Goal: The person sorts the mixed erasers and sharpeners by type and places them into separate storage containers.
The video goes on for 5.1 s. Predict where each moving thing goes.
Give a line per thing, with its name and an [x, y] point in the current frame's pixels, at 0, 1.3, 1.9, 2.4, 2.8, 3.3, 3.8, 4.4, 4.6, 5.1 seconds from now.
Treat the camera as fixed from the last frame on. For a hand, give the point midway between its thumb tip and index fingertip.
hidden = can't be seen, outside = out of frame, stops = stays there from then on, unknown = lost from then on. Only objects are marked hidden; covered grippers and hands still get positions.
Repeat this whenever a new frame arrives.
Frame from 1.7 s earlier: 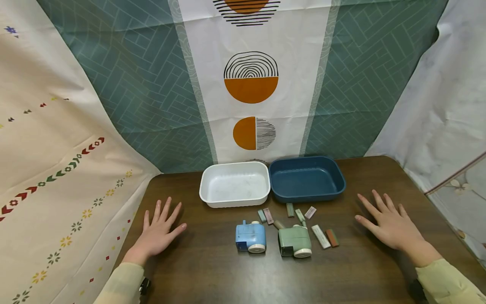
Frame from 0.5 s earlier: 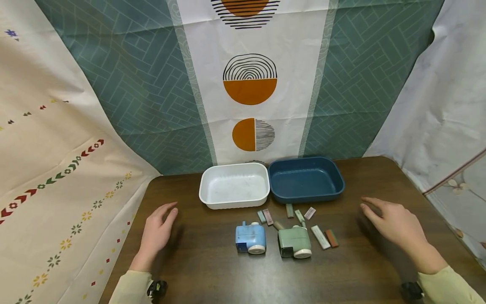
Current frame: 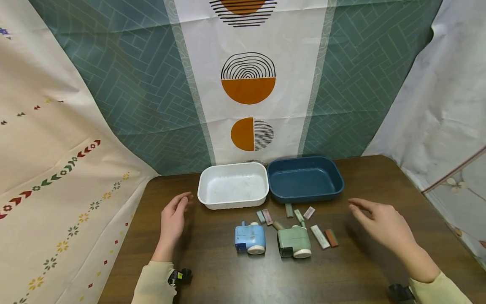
green pencil sharpener: [293, 241] [293, 241] [293, 241] [293, 241] [290, 241] [290, 241] [289, 241] [288, 239] [288, 238] [284, 230]
left hand: [185, 196] [196, 185] stops
right hand: [348, 204] [304, 225] [294, 226] [286, 237] [285, 243] [283, 244] [282, 243] [281, 240] [281, 238] [278, 230]

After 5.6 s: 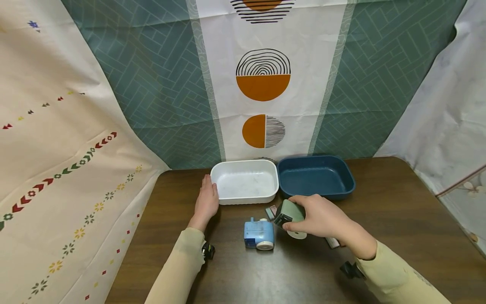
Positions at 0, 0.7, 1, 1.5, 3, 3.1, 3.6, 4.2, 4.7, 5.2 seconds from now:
green pencil sharpener: [290, 216] [276, 198] [265, 188] [252, 178] [229, 185] stops
right hand: [283, 217] [270, 200] [260, 189] [247, 179] [228, 178] [228, 177] [230, 177] [234, 176] [239, 180] [246, 185]

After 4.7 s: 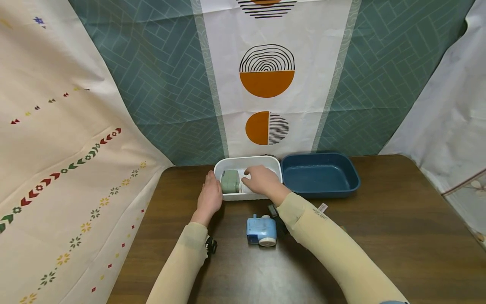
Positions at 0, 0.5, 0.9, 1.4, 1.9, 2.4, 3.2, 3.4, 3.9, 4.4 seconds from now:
right hand: [241, 177] [249, 182] [254, 184] [261, 189] [266, 199] [266, 215] [259, 227] [257, 229] [255, 230] [254, 231]

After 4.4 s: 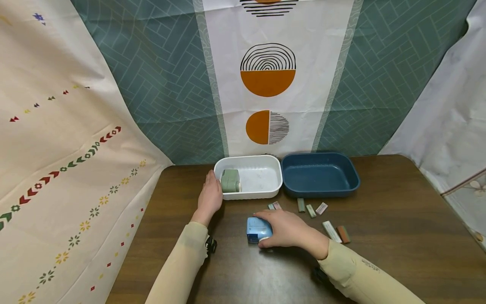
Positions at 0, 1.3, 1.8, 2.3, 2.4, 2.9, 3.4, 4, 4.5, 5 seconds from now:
blue pencil sharpener: [260, 230] [258, 229] [258, 227] [258, 220] [258, 220] [259, 212] [260, 204] [261, 195] [260, 193] [263, 187]
right hand: [254, 230] [253, 229] [252, 226] [253, 221] [253, 220] [253, 212] [256, 204] [256, 195] [256, 193] [259, 187]

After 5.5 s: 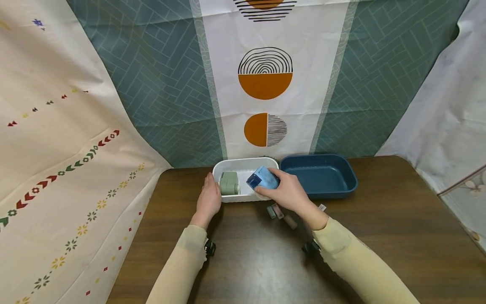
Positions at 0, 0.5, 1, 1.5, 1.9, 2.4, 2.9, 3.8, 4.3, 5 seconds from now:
blue pencil sharpener: [262, 179] [261, 175] [257, 174] [255, 174] [251, 177] [251, 180] stops
right hand: [259, 179] [260, 173] [254, 173] [252, 177] [250, 176] [250, 174] [253, 173] [268, 168] [299, 162] [349, 165]

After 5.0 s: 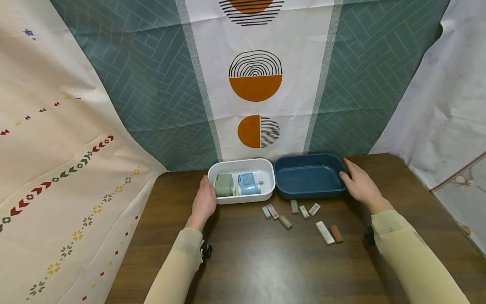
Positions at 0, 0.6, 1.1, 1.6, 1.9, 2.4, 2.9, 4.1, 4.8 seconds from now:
bunch of small erasers (teal, pink, tan): [275, 214] [275, 214] [275, 214] [275, 214] [275, 214] [275, 214] [275, 214] [284, 221] [285, 220]
left hand: [205, 180] [205, 180] [205, 180] [206, 179] [206, 180] [240, 200] [273, 221] [285, 226] [286, 222]

